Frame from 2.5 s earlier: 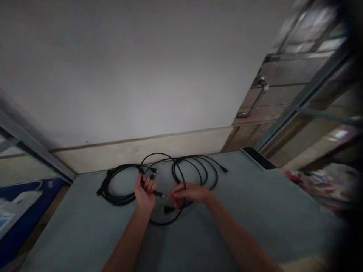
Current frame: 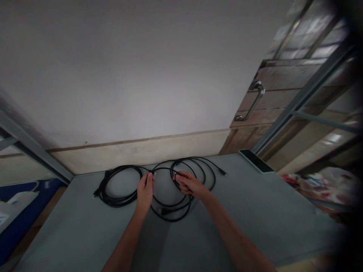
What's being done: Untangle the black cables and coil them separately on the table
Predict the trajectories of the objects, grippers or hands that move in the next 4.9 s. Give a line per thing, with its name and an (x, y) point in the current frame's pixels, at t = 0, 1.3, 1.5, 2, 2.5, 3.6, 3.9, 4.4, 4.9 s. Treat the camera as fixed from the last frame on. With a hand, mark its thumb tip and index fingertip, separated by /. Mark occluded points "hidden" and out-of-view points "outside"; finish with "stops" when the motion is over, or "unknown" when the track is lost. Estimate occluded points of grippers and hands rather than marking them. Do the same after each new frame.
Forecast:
black cable: (170, 191) (174, 206) (171, 198) (170, 193) (173, 196) (172, 204) (173, 210) (171, 189) (171, 183)
right hand: (177, 176)/(176, 179) (177, 180)/(178, 184) (180, 175)/(181, 180) (184, 168)/(183, 173) (189, 165)/(185, 166) (179, 177)/(177, 180) (175, 184)/(173, 188) (186, 166)/(182, 168) (192, 163)/(186, 164)

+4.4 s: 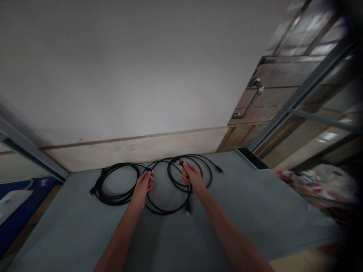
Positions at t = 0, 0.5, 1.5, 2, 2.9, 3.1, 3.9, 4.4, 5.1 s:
black cable: (168, 187) (168, 181) (172, 214) (170, 192) (172, 206) (172, 209) (162, 185) (165, 190) (168, 208)
left hand: (152, 172)/(153, 176) (155, 173)/(155, 175) (165, 182)/(165, 194) (151, 172)/(155, 181) (164, 182)/(167, 189) (166, 185)/(170, 191) (140, 168)/(143, 175) (147, 170)/(150, 175) (152, 172)/(162, 183)
right hand: (183, 164)/(179, 165) (189, 161)/(184, 161) (165, 188)/(168, 192) (177, 168)/(175, 173) (173, 177)/(174, 186) (171, 180)/(174, 189) (176, 170)/(176, 177) (176, 172)/(177, 180) (174, 180)/(176, 188)

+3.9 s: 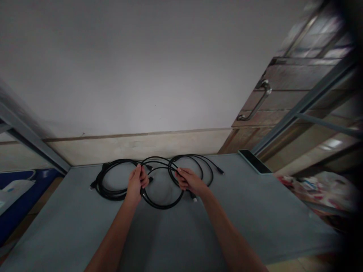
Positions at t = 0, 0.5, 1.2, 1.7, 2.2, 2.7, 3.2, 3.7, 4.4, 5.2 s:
black cable: (163, 183) (166, 188) (168, 206) (169, 210) (163, 186) (166, 183) (165, 183) (165, 182) (159, 170) (174, 195)
left hand: (141, 164)/(144, 172) (148, 167)/(152, 172) (154, 170)/(163, 180) (160, 175)/(157, 186) (141, 164)/(141, 173) (146, 166)/(146, 175) (147, 167)/(152, 171) (144, 166)/(144, 174) (137, 167)/(137, 176) (158, 177)/(157, 174)
right hand: (178, 169)/(177, 176) (178, 171)/(178, 179) (175, 179)/(176, 186) (174, 178)/(174, 186) (175, 171)/(177, 178) (183, 163)/(177, 169) (182, 165)/(179, 170) (179, 167)/(175, 169) (171, 176)/(171, 172) (179, 176)/(179, 183)

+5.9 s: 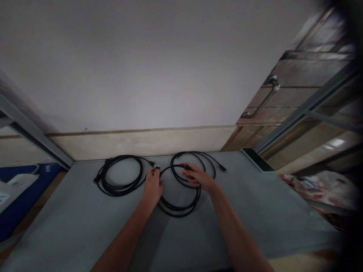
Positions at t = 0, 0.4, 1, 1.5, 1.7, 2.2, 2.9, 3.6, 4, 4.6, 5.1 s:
black cable: (178, 190) (180, 186) (176, 174) (171, 176) (168, 174) (169, 173) (166, 174) (170, 171) (170, 171) (169, 172) (168, 175)
left hand: (160, 180)/(162, 172) (160, 183)/(162, 174) (160, 170)/(158, 176) (151, 163)/(155, 169) (148, 163)/(149, 169) (155, 165)/(149, 174) (154, 164)/(148, 173) (153, 165)/(146, 171) (153, 166)/(146, 172) (151, 165)/(144, 165) (155, 167)/(149, 168)

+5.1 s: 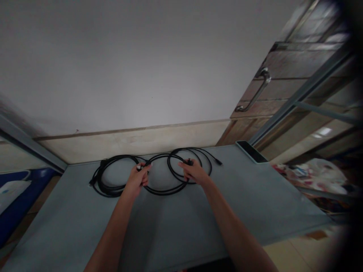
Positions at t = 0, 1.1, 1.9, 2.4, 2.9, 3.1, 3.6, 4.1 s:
left hand: (151, 165)/(145, 167) (149, 163)/(148, 162) (157, 169)/(151, 161) (150, 167)/(145, 159) (149, 167)/(144, 164) (148, 165)/(144, 166) (142, 162)/(133, 158) (146, 164)/(135, 156)
right hand: (179, 163)/(186, 169) (185, 157)/(191, 166) (178, 163)/(181, 165) (180, 162)/(184, 162) (179, 162)/(186, 165) (179, 162)/(186, 167) (185, 159)/(189, 166) (183, 159)/(190, 166)

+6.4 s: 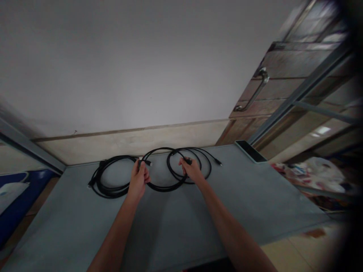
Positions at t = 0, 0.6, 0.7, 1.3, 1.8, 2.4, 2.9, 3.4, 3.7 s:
black cable: (164, 169) (165, 167) (165, 167) (165, 164) (161, 165) (161, 164) (157, 164) stops
left hand: (145, 161)/(145, 162) (146, 161)/(148, 165) (146, 161)/(148, 165) (145, 161)/(148, 165) (140, 163)/(144, 167) (140, 162)/(143, 167) (136, 162)/(136, 170) (135, 163)/(136, 170) (136, 161)/(140, 165)
right hand: (181, 158)/(180, 164) (182, 157)/(181, 163) (181, 157)/(181, 164) (182, 155)/(181, 163) (179, 157)/(177, 165) (180, 157)/(177, 165) (173, 164)/(172, 170) (167, 175)/(170, 182) (170, 168)/(172, 177)

